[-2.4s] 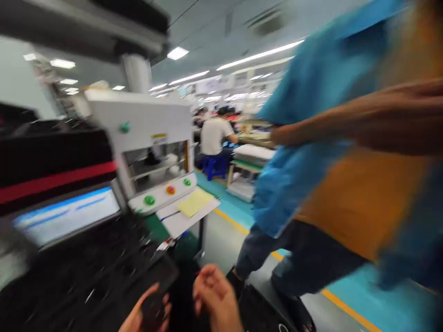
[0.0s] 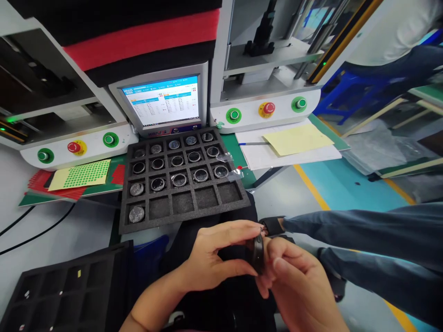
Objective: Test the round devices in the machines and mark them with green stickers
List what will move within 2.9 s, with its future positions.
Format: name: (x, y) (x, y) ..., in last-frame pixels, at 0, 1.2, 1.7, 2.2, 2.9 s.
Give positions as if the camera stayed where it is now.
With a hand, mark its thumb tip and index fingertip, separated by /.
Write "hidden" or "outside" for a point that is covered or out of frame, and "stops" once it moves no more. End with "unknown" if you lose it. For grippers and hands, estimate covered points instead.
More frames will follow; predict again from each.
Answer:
black round watch device: (258, 253) (248, 253) (242, 240) (237, 238) (245, 247)
small red sticker: hidden hidden (246, 240) (239, 228) (252, 242)
left hand: (262, 282)/(263, 230) (251, 277)/(258, 234) (243, 261)/(246, 218) (249, 245)/(257, 246) (249, 255)/(248, 262)
right hand: (270, 257)/(269, 269) (255, 251)/(258, 259) (257, 242)/(245, 236) (245, 235)/(239, 223) (257, 245)/(245, 243)

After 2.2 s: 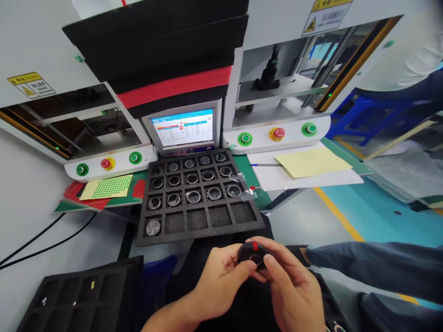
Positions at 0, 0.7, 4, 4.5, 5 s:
black round watch device: (253, 255) (261, 264) hidden (275, 289) (258, 280)
small red sticker: (255, 246) (268, 260) hidden hidden (261, 279)
left hand: (265, 262)/(274, 266) (266, 272)/(265, 283) unknown
right hand: (261, 253)/(255, 242) (274, 262)/(262, 259) unknown

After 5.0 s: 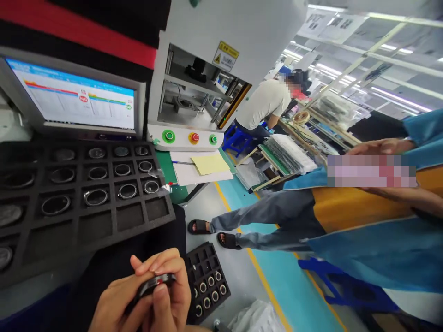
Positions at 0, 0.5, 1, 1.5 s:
black round watch device: (156, 283) (109, 300) (112, 271) (120, 262)
small red sticker: (159, 281) (137, 272) (117, 264) (127, 253)
left hand: (153, 292)/(164, 276) (111, 312)/(132, 279) (106, 281)/(124, 262) (121, 270)/(137, 261)
right hand: (167, 290)/(158, 275) (122, 284)/(116, 291) unknown

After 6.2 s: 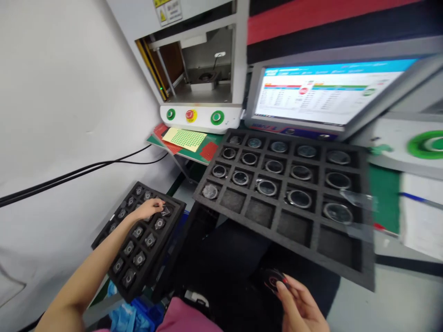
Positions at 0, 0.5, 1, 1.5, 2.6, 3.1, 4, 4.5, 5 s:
black round watch device: (274, 280) (295, 263) (321, 241) (267, 145) hidden hidden (269, 149) stops
black round watch device: (165, 211) (165, 211) (165, 211) (165, 211) (165, 211) (165, 211) (165, 211) (166, 211) (244, 241)
clear plastic film strip: (165, 208) (209, 157) (214, 158) stops
small red sticker: (284, 279) (304, 265) (332, 246) hidden hidden hidden hidden hidden hidden
left hand: (168, 204)/(162, 208) (208, 156)/(206, 153) (213, 159)/(212, 156) (210, 163)/(212, 153) (202, 157)/(204, 159) (203, 158)/(205, 159) (159, 200)/(159, 202) (168, 211)/(165, 211) (252, 251)/(260, 235)

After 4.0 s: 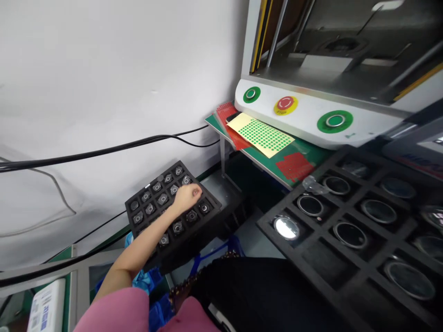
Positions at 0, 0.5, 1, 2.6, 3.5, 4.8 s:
black round watch device: (205, 207) (201, 201) outside outside outside hidden
left hand: (202, 189)/(201, 192) (208, 207)/(205, 204) outside unknown

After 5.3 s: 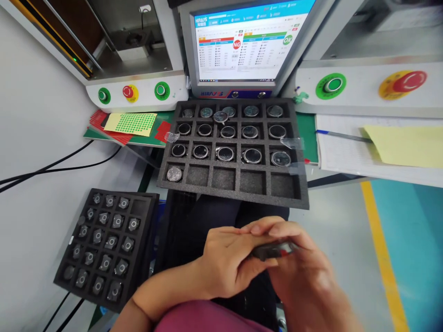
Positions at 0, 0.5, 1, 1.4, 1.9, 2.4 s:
black round watch device: (274, 250) (274, 266) (276, 324) (252, 280) (285, 118) (287, 120)
small red sticker: (285, 248) (269, 252) hidden hidden hidden hidden
left hand: (276, 264)/(277, 251) (260, 265)/(267, 284) (245, 297)/(273, 326) (220, 255)/(257, 296) (221, 103)/(210, 110) (212, 121)/(217, 108)
right hand: (329, 285)/(273, 240) (278, 275)/(301, 238) outside unknown

